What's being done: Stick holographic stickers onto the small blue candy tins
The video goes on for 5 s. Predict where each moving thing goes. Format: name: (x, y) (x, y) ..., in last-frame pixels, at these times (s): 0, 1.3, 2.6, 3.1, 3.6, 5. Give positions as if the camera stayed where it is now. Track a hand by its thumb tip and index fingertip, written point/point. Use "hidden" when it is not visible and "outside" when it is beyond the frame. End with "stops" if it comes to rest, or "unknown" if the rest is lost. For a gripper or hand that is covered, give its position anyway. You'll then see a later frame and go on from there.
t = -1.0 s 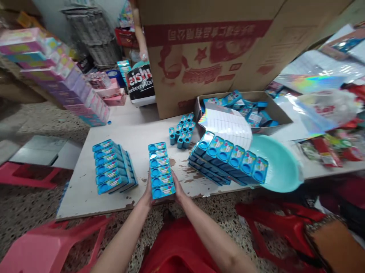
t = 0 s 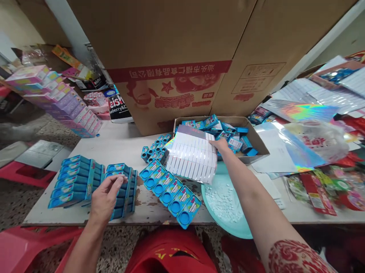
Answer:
holographic sticker sheet: (192, 155) outside (131, 225) (156, 225) (161, 216) (141, 222)
left hand: (123, 178)/(123, 177) outside (121, 221)/(123, 226) (153, 205)/(158, 204) (166, 192)/(166, 192) (131, 205)/(137, 203)
right hand: (209, 141)/(214, 140) outside (133, 210)/(139, 203) unknown

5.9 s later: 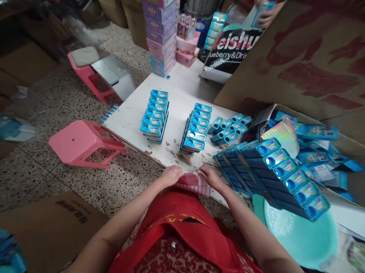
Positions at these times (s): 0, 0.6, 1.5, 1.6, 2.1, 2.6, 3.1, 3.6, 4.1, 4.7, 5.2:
holographic sticker sheet: (191, 183) (197, 172) (193, 170) (193, 170) (200, 170) (199, 161) (199, 161) (199, 161) (194, 168) (191, 171) (192, 174)
holographic sticker: hidden hidden hidden hidden (209, 164) (194, 144) (189, 138) (192, 139) (195, 142) stops
left hand: (183, 170)/(181, 175) (194, 161)/(193, 164) (194, 159)/(193, 162) (194, 159)/(193, 162) (197, 158)/(199, 161) (187, 147)/(189, 150) (184, 136)/(184, 135) (186, 144)/(184, 135) (191, 165)/(190, 166) stops
right hand: (197, 168)/(200, 174) (200, 160)/(202, 166) (199, 168)/(196, 162) (198, 169)/(196, 165) (209, 164)/(213, 169) (199, 145)/(199, 150) (196, 139)/(197, 143) (195, 139)/(207, 138) (203, 163)/(200, 161) (197, 169)/(192, 164) (199, 173)/(195, 171)

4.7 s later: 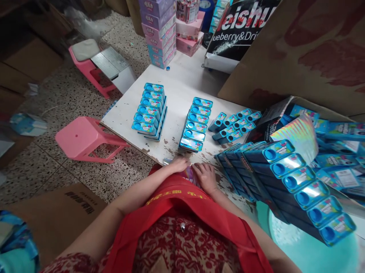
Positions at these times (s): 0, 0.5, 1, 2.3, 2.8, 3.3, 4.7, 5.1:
holographic sticker sheet: (189, 174) (190, 177) (194, 182) (185, 174) (185, 174) (185, 174) (185, 174) (188, 172)
holographic sticker: hidden hidden hidden (187, 133) (188, 137) (189, 141) hidden (193, 135)
left hand: (189, 163)/(187, 168) (188, 166)/(186, 170) (193, 174)/(193, 175) (186, 132)/(185, 131) (190, 133)/(182, 141) (190, 135)/(186, 137) (218, 127)/(211, 107) (186, 166)/(186, 164)
right hand: (196, 172)/(191, 166) (198, 176)/(194, 173) (194, 177)/(196, 173) (198, 134)/(199, 137) unknown

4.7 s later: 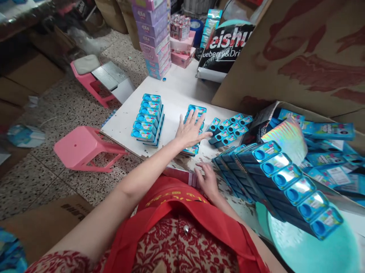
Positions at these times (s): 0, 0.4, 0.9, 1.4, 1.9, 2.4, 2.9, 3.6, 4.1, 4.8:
holographic sticker: hidden hidden hidden hidden (187, 158) (188, 130) stops
left hand: (212, 131)/(205, 113) (185, 170)/(185, 168) (185, 166)/(184, 170) (184, 165)/(184, 169) (185, 160)/(184, 164) (184, 126)/(184, 125) (182, 136)/(185, 130) (181, 164)/(182, 169) (181, 164)/(182, 168) (183, 146)/(185, 147)
right hand: (196, 168)/(194, 166) (190, 171)/(189, 170) (191, 174)/(186, 168) (190, 175)/(190, 178) (195, 157)/(196, 159) (194, 128)/(196, 130) (194, 128)/(205, 127) (185, 169)/(182, 166) (186, 174)/(185, 175) (193, 144)/(195, 147)

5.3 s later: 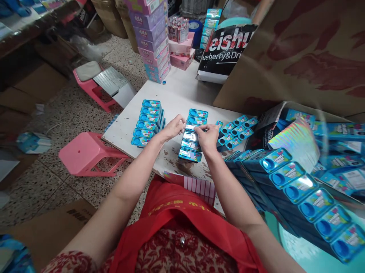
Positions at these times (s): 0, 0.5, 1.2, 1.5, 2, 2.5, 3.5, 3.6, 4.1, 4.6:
holographic sticker sheet: (191, 185) (191, 185) (184, 181) (185, 182) (188, 188) (188, 188) (184, 183) (180, 181) (176, 181) (176, 188)
holographic sticker: hidden hidden hidden hidden (183, 179) (190, 126) (197, 122) stops
right hand: (196, 128)/(199, 129) (204, 130)/(211, 129) (185, 180)/(181, 175) (184, 182)/(183, 183) (188, 181)/(192, 184) (196, 124)/(199, 127) (198, 169)/(200, 169) (187, 179)/(186, 178) (181, 181)/(178, 178) (181, 181)/(184, 183)

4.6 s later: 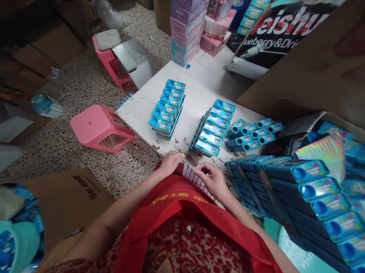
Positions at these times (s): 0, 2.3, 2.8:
row of blue candy tins: (216, 127) (155, 147) (133, 128)
left hand: (184, 158)/(186, 160) (144, 134)/(159, 123) (130, 121)/(136, 121)
right hand: (194, 169)/(196, 172) (172, 139)/(183, 116) unknown

